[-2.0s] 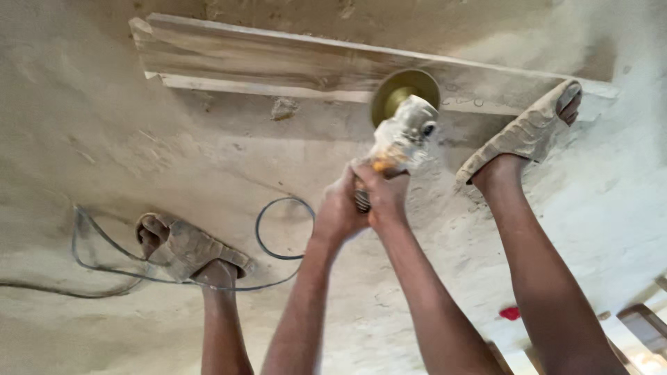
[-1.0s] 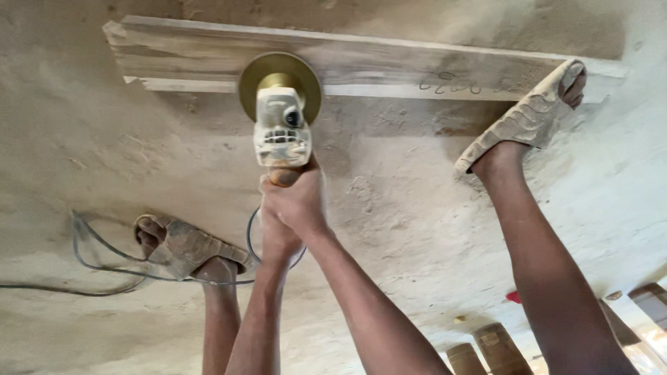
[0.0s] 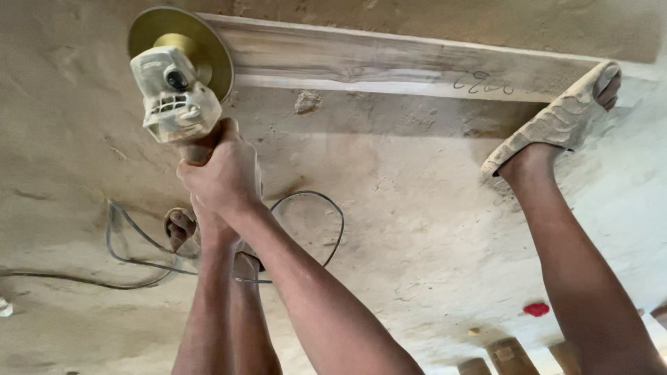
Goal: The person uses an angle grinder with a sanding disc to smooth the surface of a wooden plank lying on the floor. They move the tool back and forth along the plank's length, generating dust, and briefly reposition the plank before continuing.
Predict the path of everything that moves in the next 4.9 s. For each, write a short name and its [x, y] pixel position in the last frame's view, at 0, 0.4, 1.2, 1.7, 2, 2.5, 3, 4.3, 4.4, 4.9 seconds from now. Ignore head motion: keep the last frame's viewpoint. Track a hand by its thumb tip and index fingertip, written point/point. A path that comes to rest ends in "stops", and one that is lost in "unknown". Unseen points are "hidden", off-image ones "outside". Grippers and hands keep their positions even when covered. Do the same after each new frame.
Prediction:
angle grinder with sanding disc: [179, 96] [390, 120] [163, 91] [439, 110] [420, 91] [195, 74] [333, 115] [265, 127] [306, 129] [367, 134]
left hand: [249, 167]/[223, 147] [405, 194]/[382, 165] [240, 163]/[234, 152] [446, 180]/[410, 135] [423, 170]/[387, 123] [266, 150]/[242, 137] [353, 195]/[321, 157] [319, 188]/[302, 173] [344, 188]/[324, 168] [371, 210]/[345, 174]
right hand: [190, 157]/[212, 129] [360, 164]/[366, 156] [184, 161]/[204, 118] [399, 150]/[407, 139] [378, 138]/[382, 129] [206, 143]/[215, 89] [302, 164]/[307, 147] [262, 180]/[272, 140] [293, 182]/[305, 151] [333, 176]/[339, 167]

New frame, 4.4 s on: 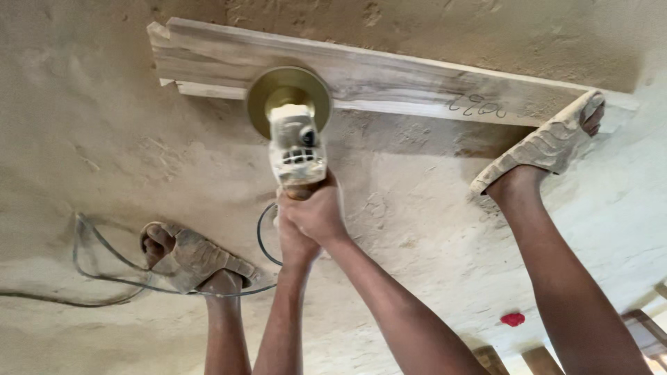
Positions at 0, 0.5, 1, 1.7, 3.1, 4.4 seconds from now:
angle grinder with sanding disc: [295, 142] [359, 150] [265, 143] [264, 127] [286, 133] [403, 174]
left hand: [333, 205]/[313, 183] [360, 229]/[334, 190] [301, 216]/[284, 194] [302, 214]/[266, 174] [312, 206]/[300, 194] [388, 229]/[373, 193]
right hand: [280, 198]/[294, 165] [322, 192]/[329, 182] [246, 201]/[259, 173] [240, 188]/[251, 161] [273, 188]/[288, 154] [360, 199]/[365, 193]

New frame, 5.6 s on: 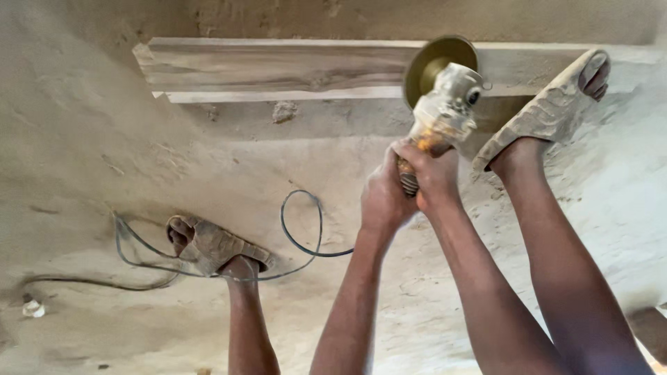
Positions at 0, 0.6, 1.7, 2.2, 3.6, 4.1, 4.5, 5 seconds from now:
angle grinder with sanding disc: [443, 107] [154, 127] [215, 126] [279, 93] [387, 104] [365, 93] [202, 127] [418, 152]
left hand: [429, 188]/[400, 148] [246, 177]/[239, 163] [281, 183]/[261, 170] [320, 166]/[294, 142] [399, 181]/[373, 151] [397, 181]/[356, 139] [272, 181]/[256, 167] [398, 212]/[380, 169]
right hand: [399, 145]/[405, 140] [186, 174]/[204, 141] [221, 185]/[225, 145] [264, 152]/[274, 130] [354, 145]/[362, 139] [338, 153]/[346, 125] [210, 178]/[220, 126] [374, 173]/[381, 166]

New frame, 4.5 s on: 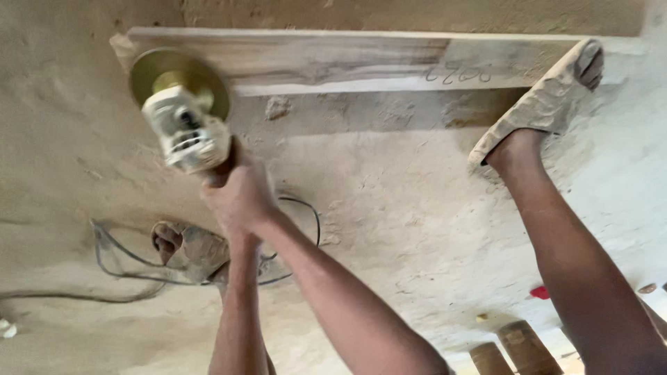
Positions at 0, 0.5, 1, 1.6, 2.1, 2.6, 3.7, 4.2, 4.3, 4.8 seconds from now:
angle grinder with sanding disc: [187, 125] [414, 147] [153, 133] [309, 75] [362, 157] [142, 117] [410, 139] [390, 78] [357, 68] [365, 70]
left hand: [264, 181]/[245, 167] [396, 209]/[376, 165] [242, 177]/[246, 167] [343, 162]/[315, 137] [340, 224]/[327, 182] [229, 165]/[229, 151] [448, 193]/[418, 174] [429, 163]/[401, 143] [411, 156]/[384, 139] [389, 153]/[369, 138]
right hand: [197, 179]/[207, 123] [370, 170]/[377, 162] [195, 183]/[204, 144] [290, 132]/[303, 98] [320, 179]/[327, 171] [183, 167]/[196, 135] [418, 194]/[421, 165] [397, 129]/[403, 88] [382, 123]/[385, 100] [383, 124]/[393, 100]

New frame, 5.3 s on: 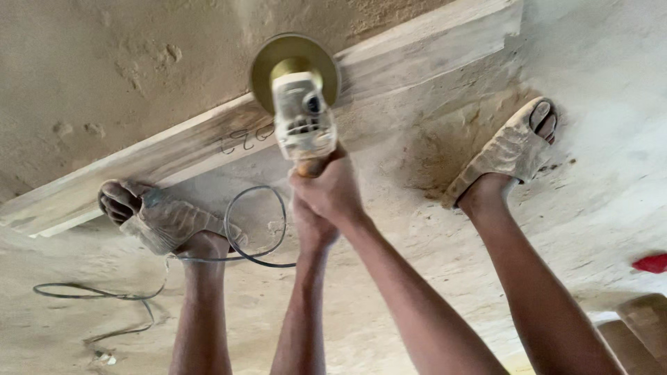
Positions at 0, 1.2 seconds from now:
angle grinder with sanding disc: [302, 112] [227, 123]
left hand: [340, 181]/[326, 167] [303, 188]/[280, 173]
right hand: [290, 175]/[297, 145] [237, 182]/[245, 133]

